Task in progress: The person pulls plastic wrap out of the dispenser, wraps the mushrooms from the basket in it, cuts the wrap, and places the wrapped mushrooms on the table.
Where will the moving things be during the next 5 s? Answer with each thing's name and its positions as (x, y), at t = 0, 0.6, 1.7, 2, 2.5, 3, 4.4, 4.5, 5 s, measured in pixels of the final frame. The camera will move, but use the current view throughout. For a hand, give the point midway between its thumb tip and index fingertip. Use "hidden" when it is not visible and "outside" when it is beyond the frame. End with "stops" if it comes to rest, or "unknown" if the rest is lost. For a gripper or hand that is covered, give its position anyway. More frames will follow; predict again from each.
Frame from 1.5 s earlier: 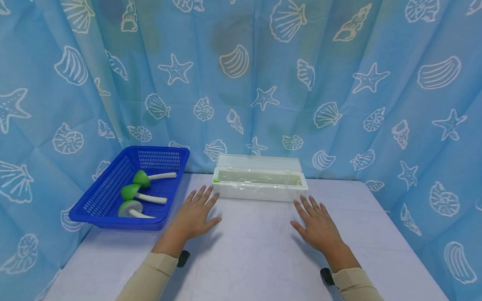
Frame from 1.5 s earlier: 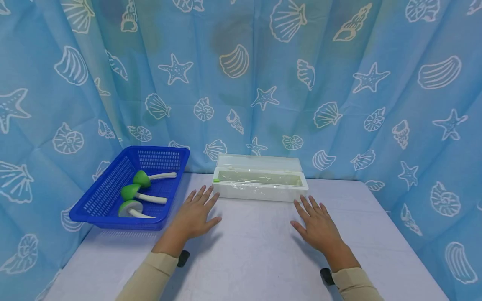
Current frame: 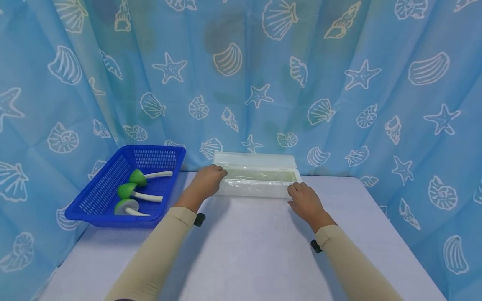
clear plastic wrap: (258, 177) (255, 178) (259, 169) (259, 165) (260, 163) (262, 159) (261, 151) (261, 151) (262, 147)
left hand: (228, 176) (232, 180) (234, 164) (234, 158) (231, 155) (231, 149) (229, 135) (230, 134) (232, 128)
right hand: (292, 195) (284, 183) (289, 165) (288, 160) (296, 155) (298, 147) (306, 130) (307, 130) (309, 122)

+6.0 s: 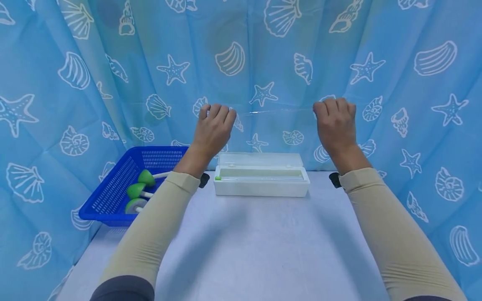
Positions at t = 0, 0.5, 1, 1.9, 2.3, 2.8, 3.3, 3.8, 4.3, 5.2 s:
clear plastic wrap: (270, 140) (271, 147) (272, 173) (270, 214) (270, 221) (267, 224) stops
left hand: (236, 116) (236, 129) (236, 174) (238, 244) (238, 258) (235, 259) (235, 264) (232, 255) (211, 213) (167, 181)
right hand: (318, 107) (324, 124) (329, 173) (320, 257) (313, 269) (309, 275) (309, 275) (306, 257) (315, 197) (311, 172)

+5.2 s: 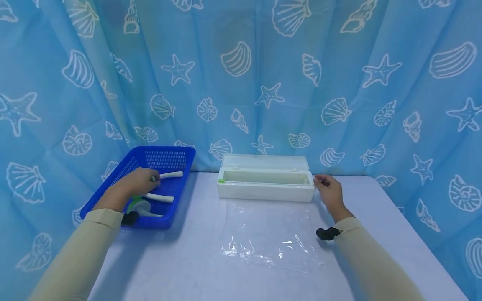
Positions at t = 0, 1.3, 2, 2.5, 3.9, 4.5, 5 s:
green-capped mushroom with white stem: (149, 196) (159, 198) (140, 190) (161, 183) (186, 163) (217, 171) (239, 185)
left hand: (169, 182) (166, 190) (171, 192) (169, 182) (186, 170) (213, 176) (231, 188)

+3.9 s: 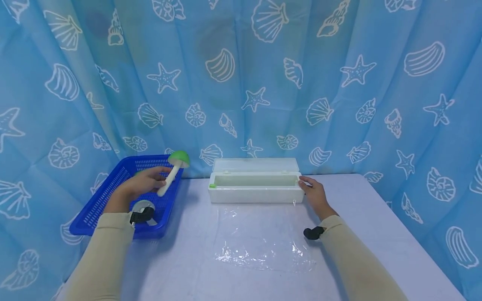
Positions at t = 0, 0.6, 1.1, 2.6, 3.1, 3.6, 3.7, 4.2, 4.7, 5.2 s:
green-capped mushroom with white stem: (175, 169) (206, 174) (228, 187) (269, 233) (272, 235) stops
left hand: (176, 176) (204, 180) (221, 192) (256, 231) (259, 231) (260, 233) (260, 233) (257, 232) (253, 234) (225, 254)
right hand: (301, 178) (302, 178) (302, 178) (302, 178) (301, 178) (302, 177) (302, 177) (302, 178) (303, 178) (307, 209)

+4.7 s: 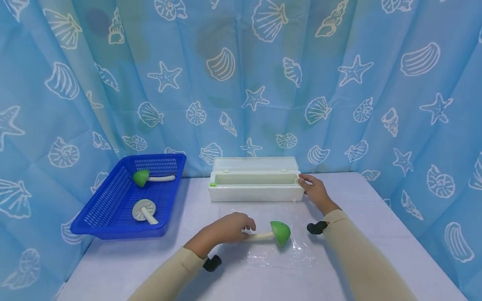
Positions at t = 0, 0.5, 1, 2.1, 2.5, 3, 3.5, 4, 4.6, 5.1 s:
clear plastic wrap: (264, 229) (264, 229) (262, 230) (262, 224) (261, 220) (260, 218) (259, 216) (259, 215) (259, 211) (256, 207)
green-capped mushroom with white stem: (273, 235) (271, 234) (271, 234) (271, 234) (270, 229) (268, 221) (266, 218) (265, 215) (266, 212) (264, 206)
left hand: (254, 231) (227, 252) (229, 249) (228, 243) (229, 224) (229, 219) (230, 224) (234, 227) (232, 215) (229, 206)
right hand: (302, 176) (307, 207) (300, 261) (304, 247) (298, 223) (292, 213) (288, 213) (282, 219) (288, 210) (287, 203)

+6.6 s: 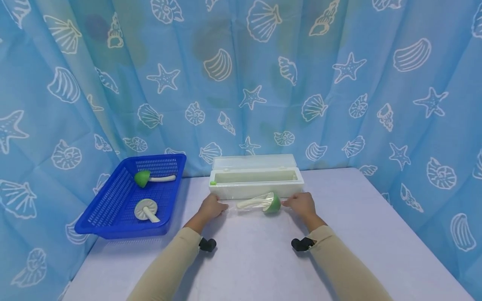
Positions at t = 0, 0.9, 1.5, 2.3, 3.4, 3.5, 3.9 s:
clear plastic wrap: (256, 202) (252, 201) (254, 207) (246, 196) stops
green-capped mushroom with white stem: (264, 203) (264, 202) (264, 205) (239, 213) stops
left hand: (228, 202) (229, 206) (224, 206) (219, 182) (226, 183) stops
right hand: (288, 202) (288, 199) (290, 201) (284, 177) (228, 180) (225, 181) (219, 182)

